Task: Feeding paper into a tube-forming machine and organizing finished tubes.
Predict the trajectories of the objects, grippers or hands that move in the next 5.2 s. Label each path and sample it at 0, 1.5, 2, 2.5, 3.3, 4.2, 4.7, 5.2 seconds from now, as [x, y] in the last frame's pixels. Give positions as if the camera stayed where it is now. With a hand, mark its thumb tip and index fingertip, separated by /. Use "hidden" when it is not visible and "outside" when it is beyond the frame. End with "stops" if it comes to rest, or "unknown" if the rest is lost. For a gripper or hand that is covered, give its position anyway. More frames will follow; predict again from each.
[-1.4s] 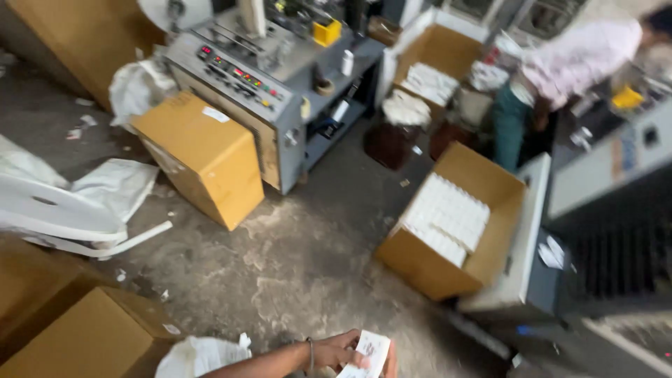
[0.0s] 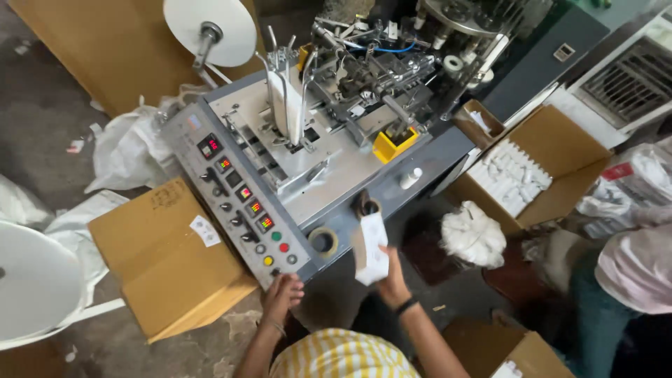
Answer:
stack of printed paper cup blanks: [371, 248] [369, 140] [375, 135] [383, 128] [383, 128] [377, 135] [382, 131] [382, 131]
bundle of curved paper cup blanks: hidden hidden [370, 133] [342, 138] [334, 181] [337, 185] hidden hidden
left hand: [294, 278]/[298, 279] [369, 150]/[367, 155] [357, 144]/[354, 144] [309, 121]/[329, 132] [270, 169]/[285, 175] [328, 200]/[320, 175] [327, 147]/[332, 145] [304, 127]/[326, 144]
right hand: [386, 247]/[372, 242] [379, 143]/[379, 130] [385, 138]/[383, 122] [359, 149]/[350, 128] [351, 186]/[340, 176] [386, 147]/[384, 133] [365, 167]/[354, 142] [351, 158]/[352, 150]

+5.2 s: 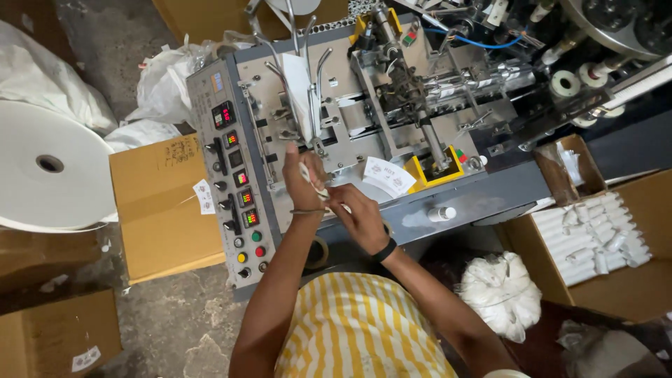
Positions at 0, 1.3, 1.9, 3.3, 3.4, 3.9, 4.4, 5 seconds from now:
left hand: [285, 152]/[310, 177] [348, 202]/[342, 185] [282, 149]/[311, 169] [326, 181]/[333, 215] [323, 177]/[326, 210] [323, 204]/[322, 193] [327, 217]/[327, 195] [326, 218]/[320, 194]
right hand: [330, 209]/[333, 200] [395, 183]/[399, 167] [329, 215]/[324, 187] [309, 252]/[316, 242] [308, 249]/[311, 239] [349, 206]/[339, 188] [352, 211]/[348, 187] [358, 205]/[360, 182]

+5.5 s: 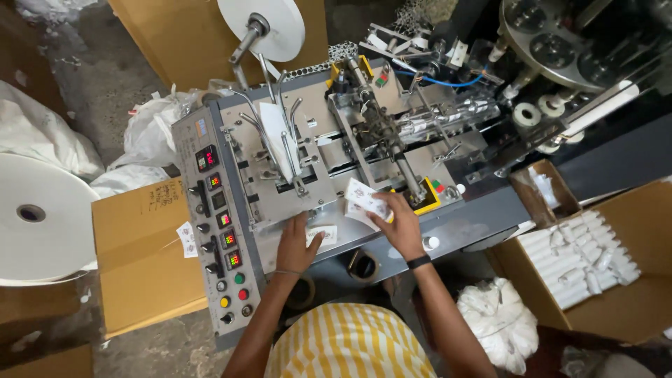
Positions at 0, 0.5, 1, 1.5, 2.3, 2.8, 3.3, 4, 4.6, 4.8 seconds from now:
bundle of curved paper cup blanks: [320, 235] [312, 236] [303, 237] [321, 234] [318, 234] [316, 235] [320, 230] stops
left hand: [323, 235]/[307, 211] [255, 200]/[283, 212] [284, 215]/[292, 214] [310, 251]/[313, 230] [267, 182]/[290, 208] [311, 249]/[310, 235] [318, 241]/[311, 215] [265, 192]/[283, 212] [310, 246]/[309, 227] [316, 240]/[309, 217]
right hand: [368, 216]/[374, 197] [309, 253]/[293, 226] [316, 244]/[309, 223] [374, 221]/[375, 205] [320, 243]/[314, 228] [335, 238]/[330, 223] [372, 220]/[374, 202] [310, 240]/[306, 232] [371, 221]/[372, 206] [370, 222]/[371, 202]

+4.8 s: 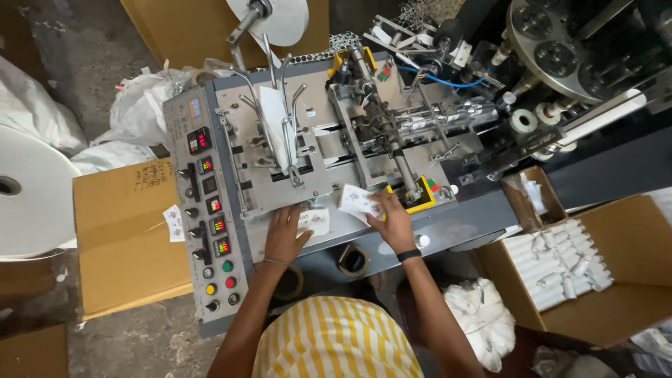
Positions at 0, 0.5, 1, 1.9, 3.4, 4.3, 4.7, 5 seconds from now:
left hand: [310, 233]/[304, 209] [278, 183]/[296, 193] [248, 181]/[267, 189] [313, 212]/[318, 237] [315, 235]/[310, 218] [260, 194]/[291, 209] [306, 203]/[315, 224] [280, 200]/[298, 218]
right hand: [366, 218]/[369, 198] [311, 245]/[303, 211] [309, 228]/[307, 205] [300, 271]/[300, 262] [366, 229]/[366, 216] [306, 257]/[298, 225] [303, 253]/[315, 233] [301, 255]/[301, 227]

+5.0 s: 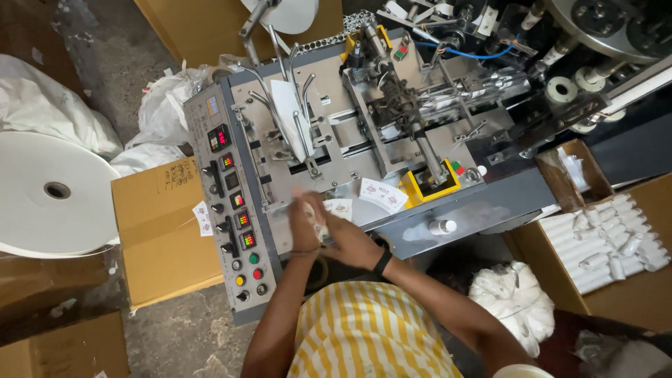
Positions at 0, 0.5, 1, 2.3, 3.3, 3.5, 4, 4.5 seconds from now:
left hand: [296, 195]/[316, 210] [323, 228]/[326, 212] [328, 189]/[335, 186] [322, 227]/[327, 209] [332, 195]/[339, 220] [286, 195]/[308, 203] [271, 201]/[300, 209] [310, 199]/[324, 212]
right hand: [321, 247]/[319, 219] [385, 211]/[387, 191] [353, 225]/[353, 196] [389, 209]/[386, 190] [333, 249]/[345, 241] [325, 243]/[321, 204] [331, 242]/[328, 203] [323, 253]/[322, 229]

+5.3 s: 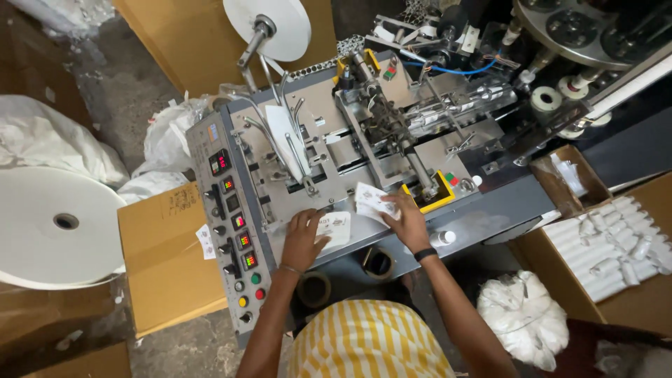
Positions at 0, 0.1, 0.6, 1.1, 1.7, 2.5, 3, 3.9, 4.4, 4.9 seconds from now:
bundle of curved paper cup blanks: [332, 228] [339, 227] [339, 227] [330, 229] [331, 225] [337, 220] [325, 230] [328, 247] [321, 241] [300, 241]
left hand: [327, 236]/[324, 213] [332, 217]/[329, 204] [323, 213]/[333, 235] [322, 233]/[320, 221] [327, 237]/[322, 217] [304, 204]/[326, 229] [302, 217]/[301, 219] [328, 273]/[311, 233] [330, 259]/[301, 228] [323, 256]/[284, 224]
right hand: [381, 216]/[382, 199] [359, 230]/[357, 204] [326, 266]/[327, 245] [344, 225]/[342, 202] [381, 217]/[381, 204] [320, 258]/[331, 243] [338, 232]/[333, 202] [345, 264]/[325, 220] [333, 252]/[321, 213] [280, 230]/[277, 193]

